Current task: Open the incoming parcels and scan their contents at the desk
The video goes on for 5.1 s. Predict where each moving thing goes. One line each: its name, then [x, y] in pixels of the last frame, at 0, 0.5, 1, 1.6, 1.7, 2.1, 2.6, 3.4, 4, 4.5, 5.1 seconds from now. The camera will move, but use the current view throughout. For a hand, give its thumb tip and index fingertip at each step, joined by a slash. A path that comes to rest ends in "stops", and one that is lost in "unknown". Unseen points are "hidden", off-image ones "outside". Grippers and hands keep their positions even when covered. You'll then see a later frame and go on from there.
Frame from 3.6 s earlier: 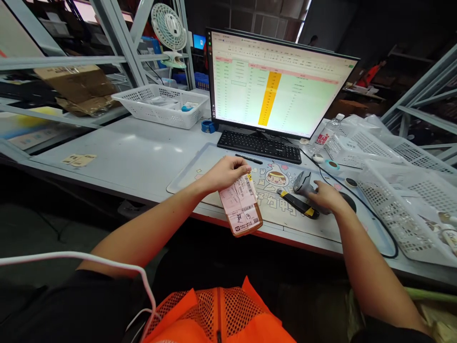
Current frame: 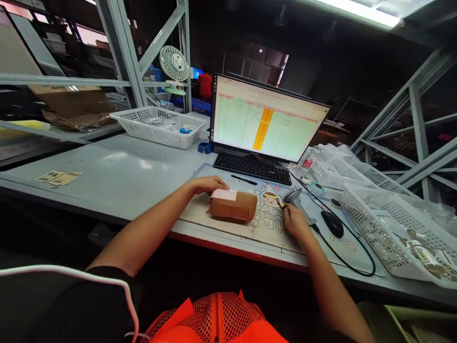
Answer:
brown cardboard parcel: [233, 205] [235, 197] [235, 198] [226, 191] [226, 194] [219, 201] [224, 206] [222, 203] [210, 206] [216, 206] [224, 206]
black and yellow utility knife: [283, 207] [272, 205] [266, 210] [275, 207] [276, 208] [255, 204] [253, 204] [260, 213] [243, 184] [294, 195] [285, 204]
left hand: [233, 189]/[225, 193] [231, 209]/[227, 182] [231, 206]/[229, 184] [228, 207]/[212, 186] [227, 222]/[219, 199] [216, 210]/[212, 181] [221, 214]/[215, 190] [219, 214]/[210, 187] [215, 216]/[207, 184] [211, 214]/[207, 186] [214, 208]/[220, 201]
right hand: [284, 208]/[280, 206] [260, 191]/[262, 197] [253, 194]/[258, 201] [263, 189]/[266, 196] [264, 189]/[267, 196] [249, 205]/[252, 207] [247, 208]/[251, 211] [251, 213]/[252, 212] [213, 195]/[213, 196] [265, 200]/[261, 201] [241, 194]/[236, 189]

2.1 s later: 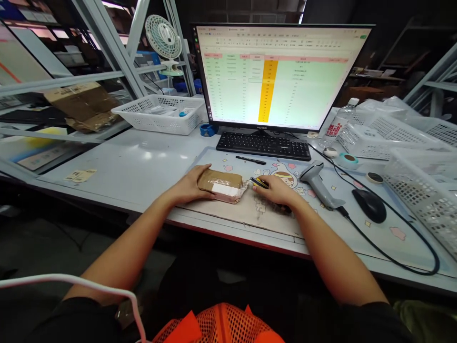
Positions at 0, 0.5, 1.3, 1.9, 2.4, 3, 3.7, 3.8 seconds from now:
brown cardboard parcel: [221, 185] [225, 190] [217, 188] [198, 193] [203, 193] [214, 192] stops
black and yellow utility knife: [263, 185] [260, 185] [267, 196] [238, 164] [309, 172] [300, 183] [291, 193] [291, 193]
left hand: [217, 195]/[212, 164] [222, 200]/[214, 173] [219, 200]/[209, 170] [214, 201]/[205, 168] [210, 200]/[205, 170] [213, 193]/[218, 185] [214, 216]/[215, 213] [210, 209]/[214, 204]
right hand: [254, 187]/[259, 188] [251, 190]/[258, 194] [256, 197]/[259, 194] [209, 179]/[211, 180] [273, 180]/[270, 181] [243, 175]/[238, 171] [233, 163]/[236, 163] [235, 165]/[237, 158]

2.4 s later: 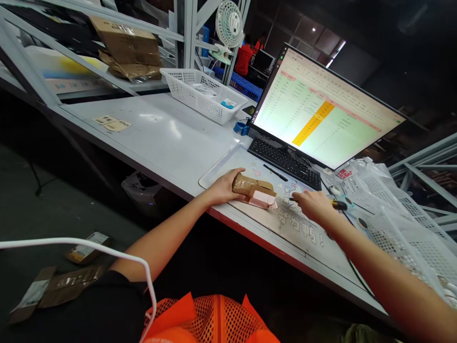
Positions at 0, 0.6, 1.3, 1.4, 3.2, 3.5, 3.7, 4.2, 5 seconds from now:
brown cardboard parcel: [254, 191] [270, 196] [267, 192] [269, 193] [273, 192] [269, 193] [267, 191] [259, 171] [259, 171]
black and yellow utility knife: [333, 204] [313, 208] [295, 211] stops
small pink product box: hidden hidden hidden hidden hidden [263, 186] [264, 173] [267, 119] [290, 175]
clear bubble wrap: hidden hidden hidden hidden hidden [263, 186] [264, 172] [267, 114] [289, 178]
flattened pink carton: hidden hidden [259, 189] [259, 189] hidden [268, 180] [265, 166] [251, 98] [277, 166]
left hand: [246, 197]/[245, 169] [250, 192]/[257, 187] [252, 214]/[250, 211] [252, 207]/[252, 203] unknown
right hand: [300, 199]/[293, 198] [277, 186]/[271, 180] [269, 172]/[268, 172] [272, 174]/[272, 169] [277, 193]/[268, 193] [274, 191]/[270, 183] [270, 188]/[268, 181] [269, 182]/[260, 162] [286, 186]/[290, 176]

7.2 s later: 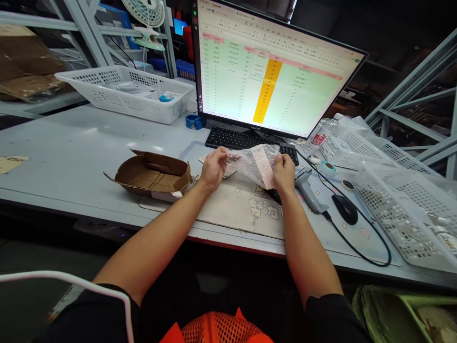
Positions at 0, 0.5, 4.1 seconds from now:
small pink product box: [264, 167] [259, 175] [245, 165]
left hand: [226, 154]/[227, 156] [244, 169]/[243, 153] [239, 159]/[248, 165]
right hand: [277, 155]/[275, 161] [280, 150]/[276, 160] [403, 250]/[394, 246]

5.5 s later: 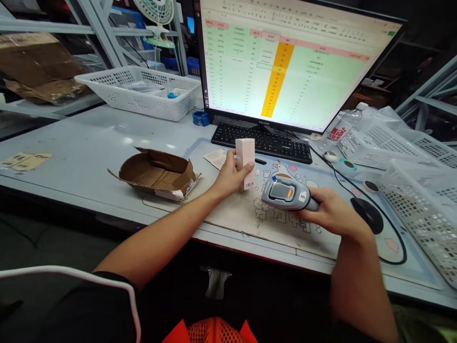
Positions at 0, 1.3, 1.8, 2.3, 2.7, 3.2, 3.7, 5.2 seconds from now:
grey barcode scanner: [289, 193] [295, 175] [295, 174] [304, 167] [297, 173] [301, 179] hidden [303, 180]
small pink product box: [246, 163] [251, 190] [251, 190] [251, 190] [251, 190] [251, 190] [251, 190] hidden
flattened pink carton: [216, 158] [226, 160] [229, 170] [238, 144] [242, 146] [251, 152] [271, 169] [245, 195]
left hand: [254, 163]/[243, 155] [230, 168]/[221, 158] [229, 176]/[218, 149] [226, 137]/[222, 140] [233, 141]/[227, 141] [239, 148]/[237, 146] [255, 161]/[250, 157] [254, 169]/[249, 177]
right hand: [294, 210]/[290, 205] [293, 183]/[298, 180] [293, 184]/[297, 179] [300, 176]/[303, 177] [294, 186]/[294, 184] [300, 184]/[306, 179] [291, 182]/[290, 183] [298, 188]/[305, 182]

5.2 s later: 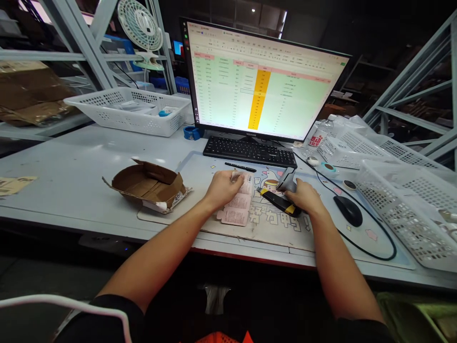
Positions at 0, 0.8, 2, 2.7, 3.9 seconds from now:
flattened pink carton: [238, 201] [235, 202] [239, 195] [241, 201] [245, 208]
black computer mouse: [348, 211] [348, 211] [343, 204] stops
left hand: [245, 176]/[241, 185] [244, 180]/[237, 190] [243, 177]/[242, 174] [243, 180]/[242, 177] [251, 211]/[244, 175]
right hand: [286, 192]/[293, 186] [283, 198]/[282, 194] [336, 204]/[339, 193] [338, 206]/[340, 198] [336, 205]/[341, 196]

